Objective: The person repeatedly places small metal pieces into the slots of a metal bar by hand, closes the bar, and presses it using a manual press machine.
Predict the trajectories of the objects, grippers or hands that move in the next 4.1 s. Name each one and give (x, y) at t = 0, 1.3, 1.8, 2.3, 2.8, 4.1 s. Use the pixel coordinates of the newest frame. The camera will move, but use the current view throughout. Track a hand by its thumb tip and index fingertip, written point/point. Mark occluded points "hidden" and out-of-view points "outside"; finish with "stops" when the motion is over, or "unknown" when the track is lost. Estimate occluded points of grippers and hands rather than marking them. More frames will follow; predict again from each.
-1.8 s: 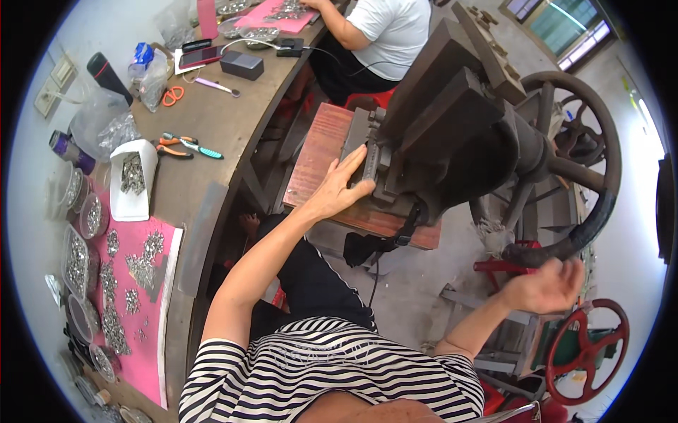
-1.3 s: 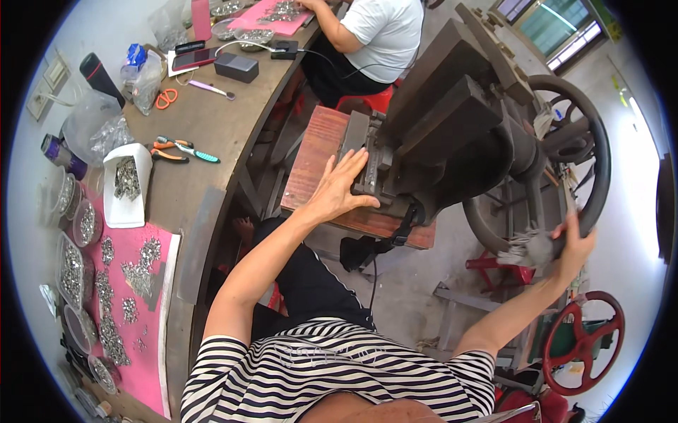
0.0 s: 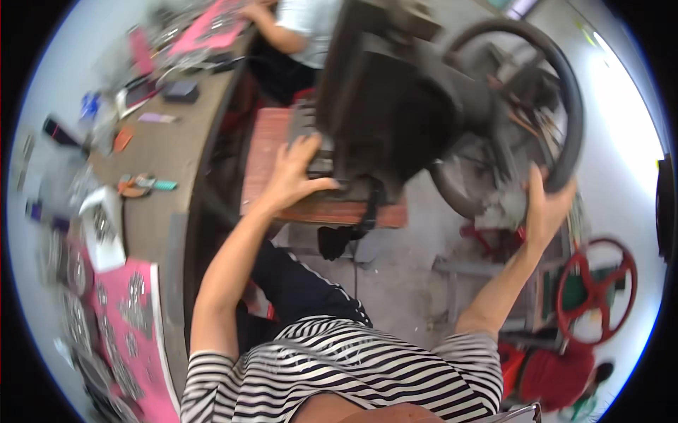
hinged slotted metal bar: (321, 159) (236, 218) (182, 348) (170, 353) (171, 364) (171, 366)
large dark press handwheel: (503, 118) (454, 193) stops
left hand: (330, 187)/(313, 140) (235, 228)/(224, 215) (194, 355)/(180, 354) (179, 358)/(167, 354) (185, 385)/(172, 388) (170, 335)/(150, 333)
right hand: (534, 163)/(549, 164) (282, 230)/(263, 193) (187, 309)/(171, 317) (187, 326)/(161, 322) (180, 325)/(158, 319) (155, 271)/(136, 267)

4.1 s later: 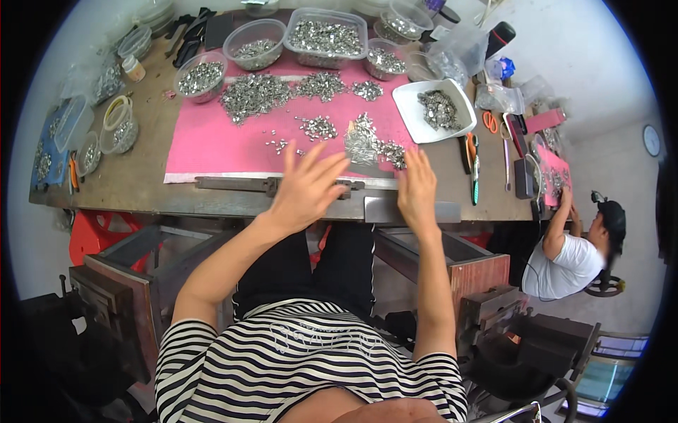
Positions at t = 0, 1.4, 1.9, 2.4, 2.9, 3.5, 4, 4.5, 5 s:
left hand: (344, 190)/(345, 161) (378, 173)/(375, 166) (378, 169)/(376, 165) (373, 168)/(375, 167) (374, 172)/(373, 170) (323, 187)/(323, 180) (331, 186)/(328, 169) (316, 183)/(320, 174) (313, 187)/(319, 179)
right hand: (402, 172)/(409, 151) (393, 177)/(395, 172) (393, 175)/(397, 173) (393, 176)/(397, 174) (392, 176)/(396, 174) (339, 188)/(344, 183) (393, 177)/(391, 169) (399, 177)/(398, 171) (385, 174)/(387, 172)

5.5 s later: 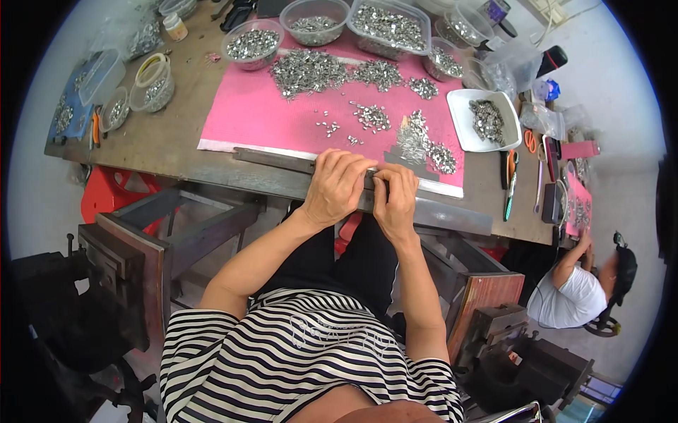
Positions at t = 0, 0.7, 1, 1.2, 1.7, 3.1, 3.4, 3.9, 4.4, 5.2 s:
hinged slotted metal bar: (344, 172) (363, 176) (368, 177) (365, 177) (366, 176) (335, 172) (335, 172) (335, 172) (335, 172) (342, 169)
left hand: (360, 173)/(371, 160) (372, 179)/(372, 159) (372, 177)/(373, 160) (369, 176)/(372, 160) (366, 173)/(374, 159) (316, 122)/(315, 118) (321, 124)/(318, 120) (315, 129)/(314, 125) (343, 173)/(341, 168) (340, 170)/(341, 159)
right hand: (376, 180)/(379, 175) (436, 166)/(436, 159) (436, 130)/(434, 125) (429, 131)/(427, 127) (433, 136)/(433, 134) (361, 135)/(359, 131) (346, 127)/(349, 122) (342, 125)/(347, 123) (354, 128)/(359, 127) (358, 145)/(360, 140)

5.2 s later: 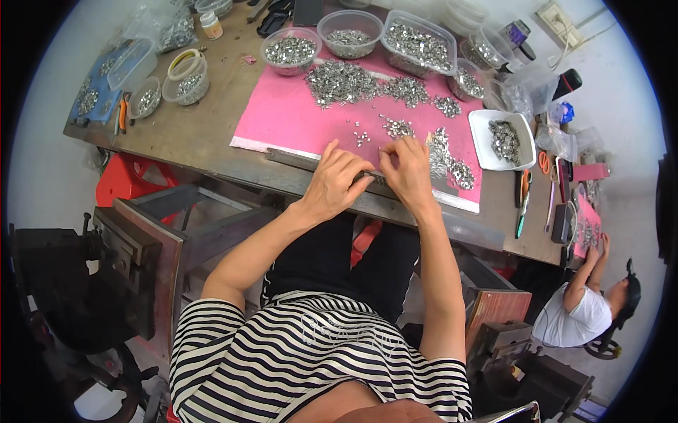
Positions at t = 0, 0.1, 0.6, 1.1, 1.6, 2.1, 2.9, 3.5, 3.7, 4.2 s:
left hand: (367, 180)/(368, 169) (368, 180)/(368, 167) (350, 135)/(351, 130) (354, 134)/(355, 130) (362, 148)/(362, 145) (376, 183)/(376, 178) (361, 134)/(360, 129) (357, 132)/(358, 128) stops
right hand: (385, 156)/(388, 152) (385, 170)/(389, 166) (382, 186)/(382, 180) (383, 175)/(383, 170) (382, 142)/(386, 142) (389, 185)/(394, 181) (383, 148)/(383, 144) (371, 139)/(370, 134) (387, 154)/(390, 150) (394, 187)/(395, 183)

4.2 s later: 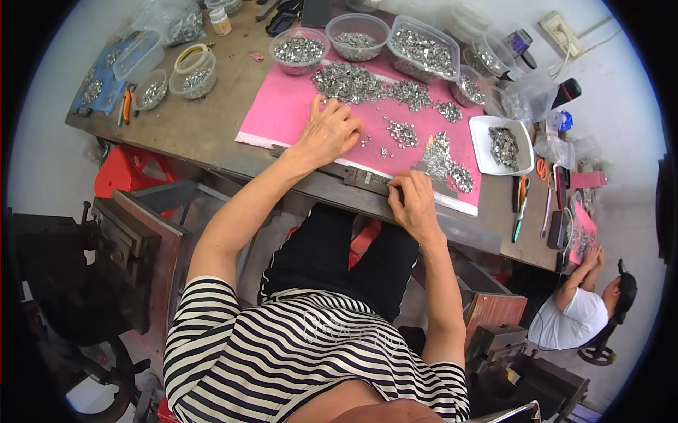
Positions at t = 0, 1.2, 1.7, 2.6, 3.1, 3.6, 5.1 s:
hinged slotted metal bar: (370, 180) (370, 180) (391, 188) (382, 188) stops
left hand: (356, 134)/(355, 129) (367, 157)/(366, 153) (383, 185)/(386, 177) (352, 190)/(343, 182) (356, 178)/(352, 166) (378, 177)/(380, 152) (385, 155)/(385, 150)
right hand: (393, 187)/(395, 183) (404, 171)/(407, 169) (402, 189)/(403, 184) unknown

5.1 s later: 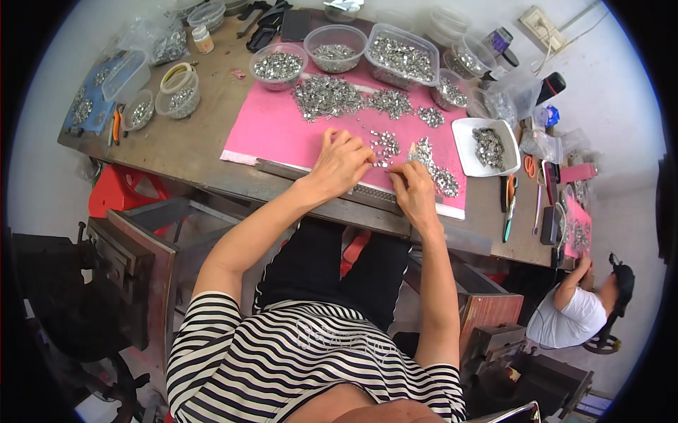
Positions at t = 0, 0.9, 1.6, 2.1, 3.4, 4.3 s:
left hand: (369, 165)/(369, 160) (372, 165)/(369, 161) (356, 192)/(357, 182) (361, 193)/(361, 185) (363, 189)/(360, 182) (373, 155)/(373, 151)
right hand: (394, 174)/(394, 170) (386, 173)/(390, 172) (370, 191)/(372, 188) (390, 171)/(392, 169) (390, 179)/(391, 174) (387, 180)/(389, 179)

